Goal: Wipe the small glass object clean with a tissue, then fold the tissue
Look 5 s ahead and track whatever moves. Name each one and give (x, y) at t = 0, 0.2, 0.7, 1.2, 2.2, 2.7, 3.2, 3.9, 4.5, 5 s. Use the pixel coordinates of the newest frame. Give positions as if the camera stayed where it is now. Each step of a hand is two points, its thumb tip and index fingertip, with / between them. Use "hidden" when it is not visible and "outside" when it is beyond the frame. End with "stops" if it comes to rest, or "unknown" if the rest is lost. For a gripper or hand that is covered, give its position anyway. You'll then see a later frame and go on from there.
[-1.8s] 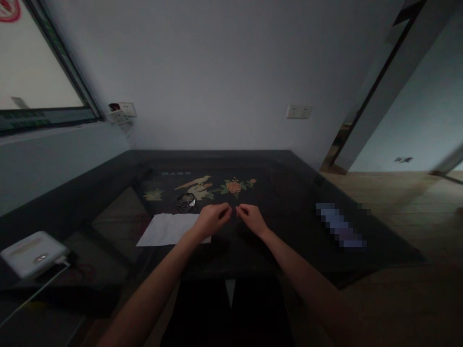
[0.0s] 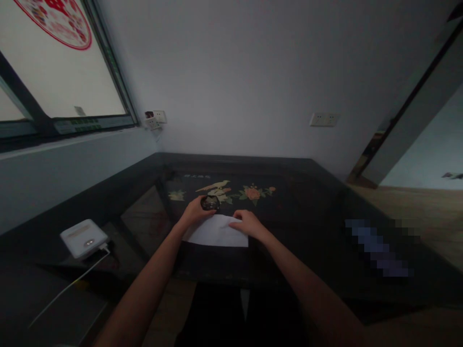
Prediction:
small round glass dish: (210, 203) (215, 201) (254, 224) (252, 224) (253, 226) (250, 221) (253, 212) (252, 210) (252, 210) (249, 207)
white tissue: (217, 231) (252, 224) (279, 221) (282, 216) (283, 214) (288, 209) (280, 202) (280, 215) (275, 223) (279, 203)
left hand: (214, 211)/(207, 197) (219, 209)/(212, 194) (258, 236)/(253, 214) (255, 235)/(250, 214) (255, 238)/(252, 215) (257, 234)/(252, 210) (261, 226)/(249, 199) (261, 224)/(248, 196) (254, 221)/(248, 198) (255, 219)/(245, 195)
right hand: (231, 225)/(232, 223) (265, 221)/(266, 221) (289, 227)/(285, 210) (292, 223)/(292, 207) (290, 220)/(290, 209) (283, 204)/(286, 204) (280, 202)/(281, 201) (269, 207)/(270, 202) (260, 214)/(263, 208) (271, 209)/(265, 202)

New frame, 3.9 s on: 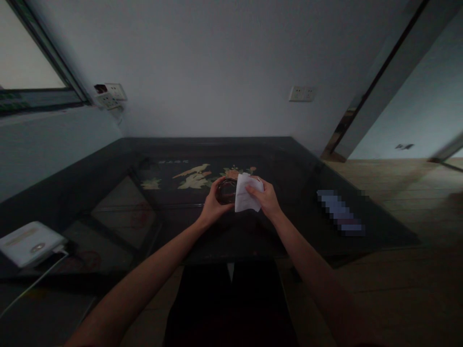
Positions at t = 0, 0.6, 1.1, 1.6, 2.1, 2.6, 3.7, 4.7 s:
white tissue: (247, 192) (242, 201) (241, 178) (251, 189) (249, 191) (237, 184) (233, 200) (229, 196)
left hand: (238, 203)/(225, 177) (232, 202)/(224, 179) (232, 199)/(221, 176) (233, 201)/(224, 177) (233, 203)/(227, 179) (231, 200)/(221, 174) (220, 200)/(221, 178) (223, 200)/(221, 176)
right hand: (246, 186)/(247, 181) (237, 194)/(241, 187) (248, 188)/(241, 182) (253, 181)/(255, 179) (242, 188)/(248, 187) (236, 204)/(228, 196) (227, 211)/(218, 200) (228, 207)/(217, 202)

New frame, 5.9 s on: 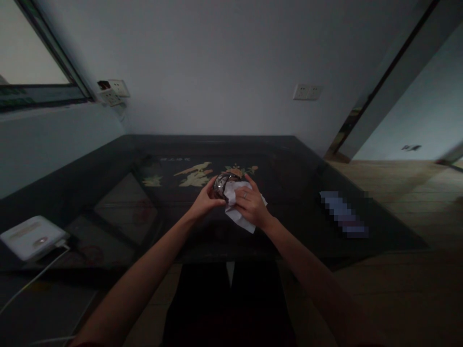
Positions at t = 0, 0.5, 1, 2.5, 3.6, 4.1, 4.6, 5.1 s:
small round glass dish: (224, 186) (223, 189) hidden (226, 188) (224, 197) (224, 188) stops
white tissue: (240, 204) (244, 210) (235, 216) (245, 212) (237, 192) (237, 220) (252, 210) (243, 192)
left hand: (227, 204)/(225, 176) (219, 187)/(228, 190) unknown
right hand: (231, 202)/(227, 205) (232, 203)/(229, 205) (227, 203)/(224, 201) (232, 203)/(230, 206) (236, 203)/(231, 205) (227, 207)/(224, 201) (237, 188)/(232, 189) (226, 209)/(227, 197)

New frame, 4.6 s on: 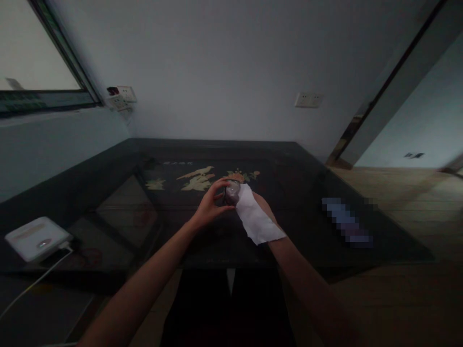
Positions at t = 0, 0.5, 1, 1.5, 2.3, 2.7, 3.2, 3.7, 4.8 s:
small round glass dish: (227, 194) (225, 191) (222, 192) (225, 198) (225, 199) (230, 203) (226, 198) (234, 197) (226, 191)
white tissue: (255, 216) (246, 197) (234, 202) (246, 200) (246, 203) (245, 204) (247, 202) (269, 190) (241, 182)
left hand: (235, 209)/(230, 186) (227, 203)/(224, 177) (216, 197)/(229, 181) (219, 191)/(232, 193) (221, 190)/(236, 194) (227, 194)/(240, 196) (224, 190)/(235, 194) (225, 190)/(233, 183) (223, 191)/(229, 187)
right hand: (240, 193)/(235, 194) (229, 214)/(230, 202) (224, 238)/(220, 212) (222, 234)/(218, 210) (222, 234)/(218, 211) (240, 220)/(231, 218) (229, 222)/(223, 207) (273, 182)/(266, 182) (262, 188)/(236, 184)

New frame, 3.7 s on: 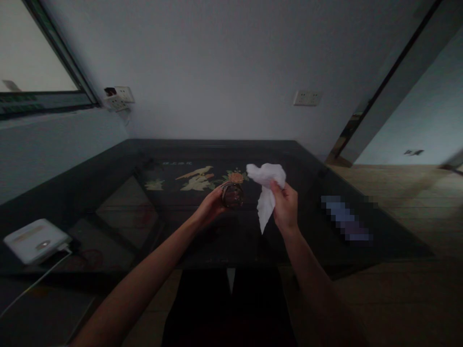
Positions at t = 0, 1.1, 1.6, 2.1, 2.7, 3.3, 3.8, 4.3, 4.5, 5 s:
small round glass dish: (232, 197) (224, 191) (222, 197) (227, 191) (228, 193) (228, 192) (234, 197) (226, 191) (228, 190) (233, 195)
white tissue: (267, 189) (239, 182) (227, 185) (233, 189) (239, 194) (238, 196) (245, 191) (236, 196) (239, 193) hidden
left hand: (223, 189)/(231, 183) (222, 191)/(228, 186) (232, 197)/(230, 183) (224, 195)/(227, 182) (230, 200)/(229, 185) (230, 199)/(231, 186) (233, 209)/(234, 184) (223, 192)/(226, 182) (228, 194)/(226, 181) (233, 204)/(232, 183)
right hand: (271, 181)/(264, 181) (260, 187)/(234, 183) (231, 199)/(226, 182) unknown

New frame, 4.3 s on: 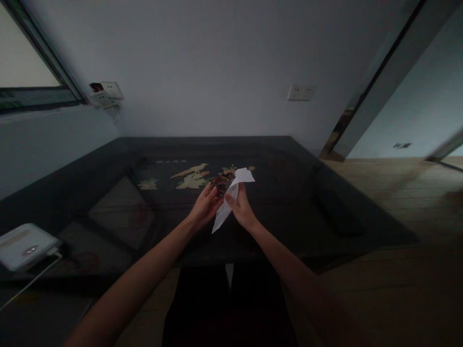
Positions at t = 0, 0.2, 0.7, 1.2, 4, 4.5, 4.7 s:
left hand: (219, 189)/(221, 179) (224, 191)/(222, 177) (229, 201)/(228, 180) (225, 193)/(218, 175) (226, 194)/(222, 177) (230, 199)/(229, 182) (221, 190)/(227, 184)

